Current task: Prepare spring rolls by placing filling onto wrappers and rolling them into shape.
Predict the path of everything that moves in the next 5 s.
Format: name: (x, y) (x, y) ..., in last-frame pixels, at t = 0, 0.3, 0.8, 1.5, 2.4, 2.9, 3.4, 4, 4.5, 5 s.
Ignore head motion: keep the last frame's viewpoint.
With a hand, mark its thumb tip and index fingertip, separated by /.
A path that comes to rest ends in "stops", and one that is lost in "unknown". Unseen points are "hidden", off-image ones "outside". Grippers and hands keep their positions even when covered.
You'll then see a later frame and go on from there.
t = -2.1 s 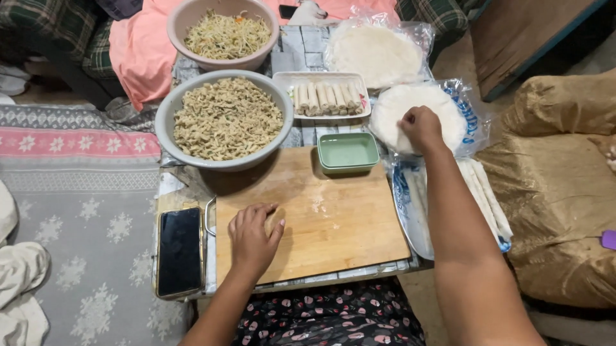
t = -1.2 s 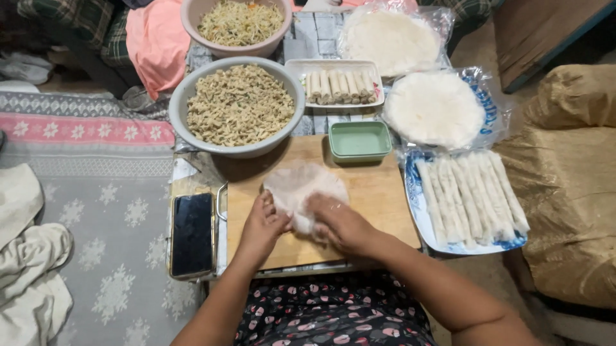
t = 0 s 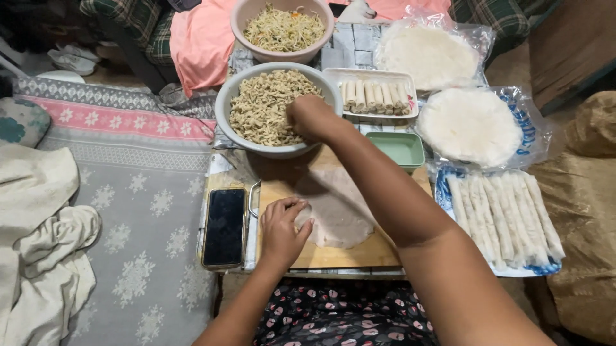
portion of meat filling: hidden hidden (334, 197) (331, 218) (346, 217) (337, 219) (337, 219) (342, 219) (344, 220) (338, 221)
left hand: (311, 223)/(306, 206) (310, 222)/(305, 204) (301, 213)/(302, 198) (319, 223)/(319, 213) (331, 228)/(330, 215) (325, 222)/(321, 215) (311, 214)/(312, 207) (335, 230)/(335, 216) (344, 232)/(341, 214) (329, 230)/(328, 217)
right hand: (293, 128)/(290, 126) (299, 133)/(291, 130) (329, 208)/(327, 196) (350, 220)/(349, 211) (367, 220)/(361, 206) (284, 99)/(286, 97) (336, 142)/(336, 131) (353, 228)/(348, 213) (362, 229)/(357, 213) (346, 225)/(344, 217)

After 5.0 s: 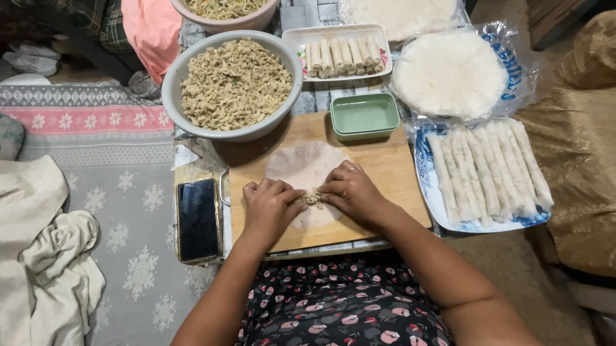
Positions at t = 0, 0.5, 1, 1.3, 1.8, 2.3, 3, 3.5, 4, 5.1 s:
round white spring roll wrapper: (309, 183) (311, 182) (314, 171) (313, 172) (312, 168) (314, 164) (314, 159) (310, 160) (313, 180) (309, 177)
left hand: (305, 208)/(301, 195) (311, 226)/(303, 204) (305, 187)/(301, 185) (297, 180)/(297, 170) (312, 194)/(312, 182) (308, 192)/(311, 173) (308, 175)/(308, 168) (303, 182)/(306, 169) (303, 196)/(305, 190) (324, 208)/(319, 183)
right hand: (322, 200)/(320, 192) (344, 190)/(342, 173) (346, 186)/(340, 177) (320, 196)/(319, 191) (351, 164)/(341, 155) (329, 184)/(322, 176) (322, 174)/(317, 170) (322, 172)/(316, 166) (331, 186)/(328, 187) (340, 183)/(332, 161)

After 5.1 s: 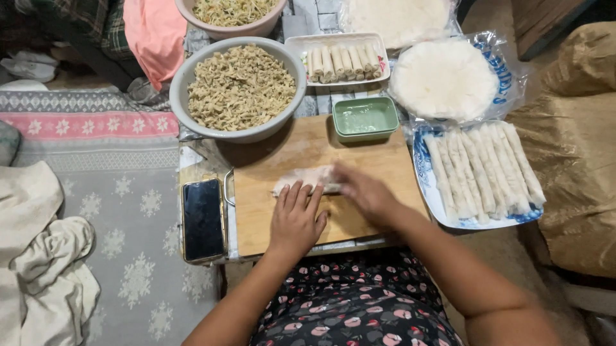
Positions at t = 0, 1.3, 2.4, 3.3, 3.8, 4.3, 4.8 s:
round white spring roll wrapper: (310, 183) (307, 182) (308, 187) (299, 191) (442, 172) hidden hidden
left hand: (325, 212)/(320, 188) (314, 199)/(315, 187) (295, 195)/(290, 189) (308, 206)/(290, 170) (303, 206)/(297, 188) (300, 208)/(295, 189) (300, 211)/(294, 195)
right hand: (341, 187)/(333, 166) (323, 188)/(322, 182) (324, 184)/(326, 184) (313, 197)/(311, 187) (429, 183)/(440, 172) (427, 101)/(432, 94) (464, 65)/(454, 65)

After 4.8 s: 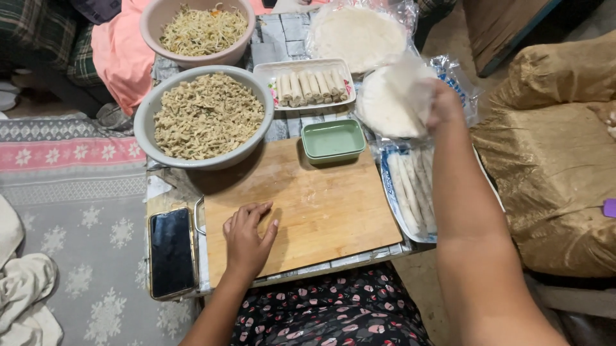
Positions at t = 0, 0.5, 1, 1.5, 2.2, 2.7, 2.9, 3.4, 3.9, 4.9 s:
round white spring roll wrapper: (411, 88) (319, 178) (291, 202) (289, 207) stops
portion of meat filling: hidden hidden hidden hidden (244, 88) (288, 216) (290, 218) (289, 218) (298, 216) (298, 216)
left hand: (276, 223)/(270, 208) (237, 201)/(271, 195) (268, 222)/(270, 206) (278, 226)/(264, 206) (284, 229)/(263, 201) (281, 230)/(271, 204) (286, 222)/(285, 214) (286, 228)/(283, 213) (290, 231)/(280, 207) (290, 233)/(281, 208)
right hand: (423, 79)/(414, 79) (318, 201)/(307, 175) (312, 186)/(310, 178) (224, 94)/(222, 84) (239, 91)/(236, 85) (301, 218)/(286, 205) (293, 219)/(294, 215) (303, 222)/(298, 211) (301, 184)/(297, 173) (294, 196)/(293, 188)

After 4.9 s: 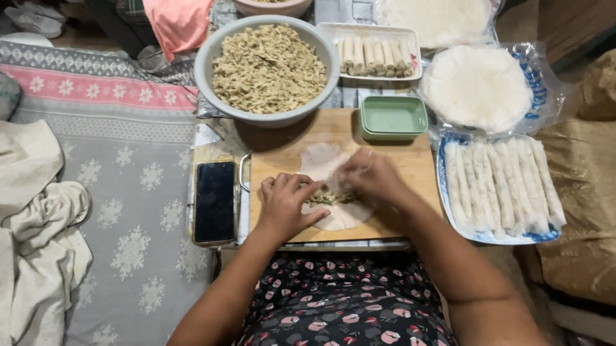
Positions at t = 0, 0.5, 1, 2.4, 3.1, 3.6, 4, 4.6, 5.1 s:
round white spring roll wrapper: (335, 187) (335, 187) (335, 187) (335, 187) (335, 187) (335, 187) (329, 185) (332, 173) (334, 169)
left hand: (325, 212)/(321, 185) (330, 209)/(324, 193) (328, 212)/(323, 187) (313, 204)/(311, 189) (328, 226)/(323, 220) (321, 227)/(316, 225) (322, 213)/(316, 213) (334, 202)/(327, 186) (319, 180)/(323, 172)
right hand: (337, 176)/(336, 167) (345, 195)/(345, 191) (335, 209)/(335, 189) (317, 101)/(324, 99) (339, 194)/(339, 188) (358, 184)/(355, 182) (354, 188)/(353, 185) (333, 194)/(335, 190) (340, 187)/(334, 182)

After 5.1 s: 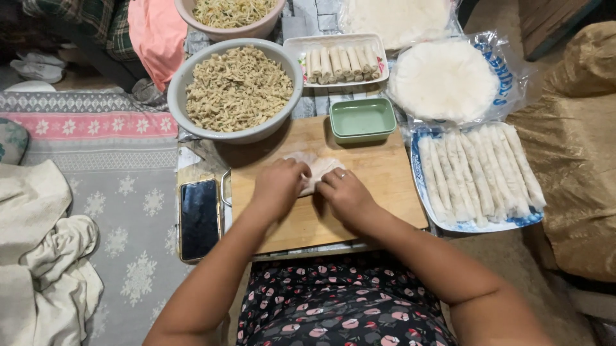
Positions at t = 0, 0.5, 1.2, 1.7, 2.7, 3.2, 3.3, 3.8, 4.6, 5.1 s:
round white spring roll wrapper: (314, 175) (308, 173) (307, 170) (308, 183) (296, 194) (309, 182) (308, 181) (307, 178) (301, 172) (296, 182)
left hand: (304, 188)/(306, 179) (300, 186)/(303, 168) (303, 186)/(301, 180) (317, 214)/(310, 188) (321, 213)/(309, 193) (306, 198)/(300, 187) (300, 196)/(297, 189) (302, 188)/(303, 187) (288, 182)/(287, 174) (287, 191)/(288, 175)
right hand: (325, 192)/(318, 188) (325, 175)/(323, 171) (320, 181)/(313, 170) (329, 137)/(339, 118) (289, 182)/(267, 160) (320, 189)/(321, 187) (324, 186)/(323, 181) (317, 188)/(313, 185) (318, 166)/(311, 159) (318, 186)/(316, 180)

